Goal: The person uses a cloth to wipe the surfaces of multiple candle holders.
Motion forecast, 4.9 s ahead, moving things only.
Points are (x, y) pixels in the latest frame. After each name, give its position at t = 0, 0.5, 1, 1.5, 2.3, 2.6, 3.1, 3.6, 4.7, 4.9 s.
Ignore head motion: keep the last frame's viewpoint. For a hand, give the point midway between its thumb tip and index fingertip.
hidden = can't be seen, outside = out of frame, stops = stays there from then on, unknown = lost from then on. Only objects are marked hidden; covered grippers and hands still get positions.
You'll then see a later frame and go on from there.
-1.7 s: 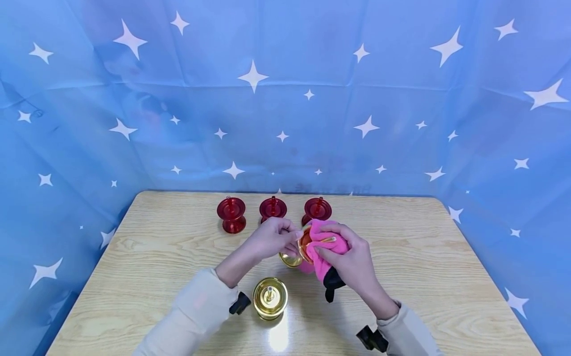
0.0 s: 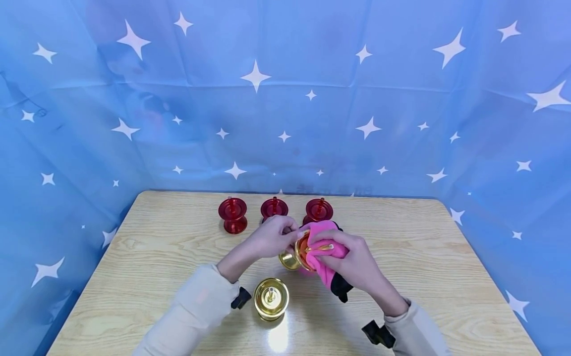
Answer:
gold candle holder: (300, 251) (300, 252) (303, 239) (300, 243) (298, 243) (300, 246) (300, 243) (301, 240) stops
left hand: (308, 239) (304, 239) (301, 229) (301, 234) (299, 231) (301, 235) (300, 233) (302, 234) (302, 230) (303, 225)
right hand: (322, 251) (332, 243) (343, 232) (326, 248) (327, 240) (327, 245) (330, 239) (323, 248) (334, 236) (330, 240)

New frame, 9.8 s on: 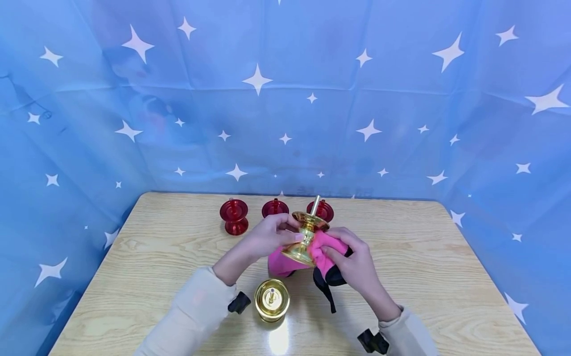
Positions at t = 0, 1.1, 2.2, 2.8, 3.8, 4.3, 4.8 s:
pink fabric boot with black high heel: (323, 252) (323, 252) (322, 253) (323, 253) (355, 242) (360, 244) (360, 245)
gold candle holder: (305, 236) (306, 239) (300, 241) (306, 238) (279, 248) (272, 252) (275, 255)
left hand: (309, 234) (311, 234) (309, 235) (310, 227) (272, 237) (267, 245) (269, 228)
right hand: (330, 242) (329, 241) (327, 242) (331, 242) (380, 226) (395, 228) (394, 230)

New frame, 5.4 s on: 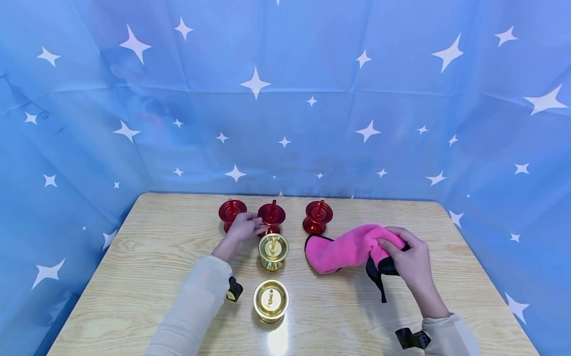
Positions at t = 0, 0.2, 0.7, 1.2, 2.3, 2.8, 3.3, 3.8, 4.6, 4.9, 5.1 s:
pink fabric boot with black high heel: (357, 247) (356, 247) (358, 242) (356, 224) (326, 251) (324, 252) (327, 253) (334, 252) (326, 252) stops
red candle holder: (271, 217) (262, 223) (269, 208) (299, 221) (303, 241) (304, 244) (307, 243) (305, 243) (302, 248) stops
left hand: (267, 218) (264, 215) (269, 203) (298, 217) (311, 237) (313, 241) (313, 241) (308, 238) stops
right hand: (388, 235) (386, 235) (386, 225) (380, 210) (324, 238) (323, 247) (327, 243) (335, 239) (324, 243) stops

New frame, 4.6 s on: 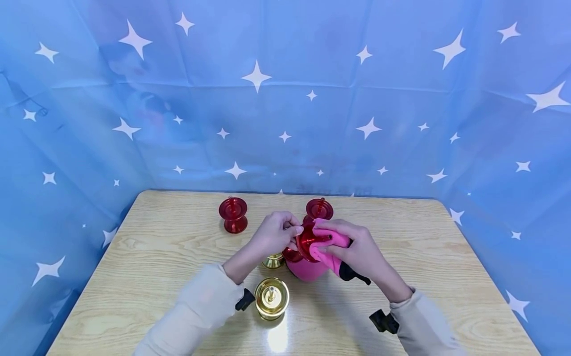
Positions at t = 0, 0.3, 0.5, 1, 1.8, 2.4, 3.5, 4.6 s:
pink fabric boot with black high heel: (327, 249) (325, 249) (325, 249) (339, 243) (327, 242) (325, 244) (327, 237) (326, 237)
right hand: (324, 240) (323, 244) (323, 244) (339, 229) (335, 243) (333, 245) (335, 237) (336, 233)

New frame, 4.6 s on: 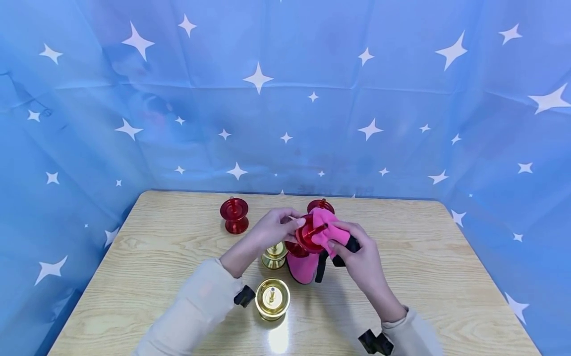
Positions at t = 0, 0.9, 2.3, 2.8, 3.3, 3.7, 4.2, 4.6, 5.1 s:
pink fabric boot with black high heel: (327, 238) (323, 239) (325, 242) (321, 235) (321, 247) (321, 237) (325, 244) (329, 242) (336, 231)
red candle holder: (305, 235) (306, 247) (301, 235) (308, 255) (300, 234) (307, 255) (300, 234) (306, 231) (305, 231)
left hand: (311, 223) (307, 232) (308, 226) (311, 239) (302, 227) (308, 239) (303, 223) (311, 230) (313, 230)
right hand: (337, 234) (332, 240) (336, 235) (334, 242) (332, 246) (333, 242) (334, 240) (342, 231) (353, 220)

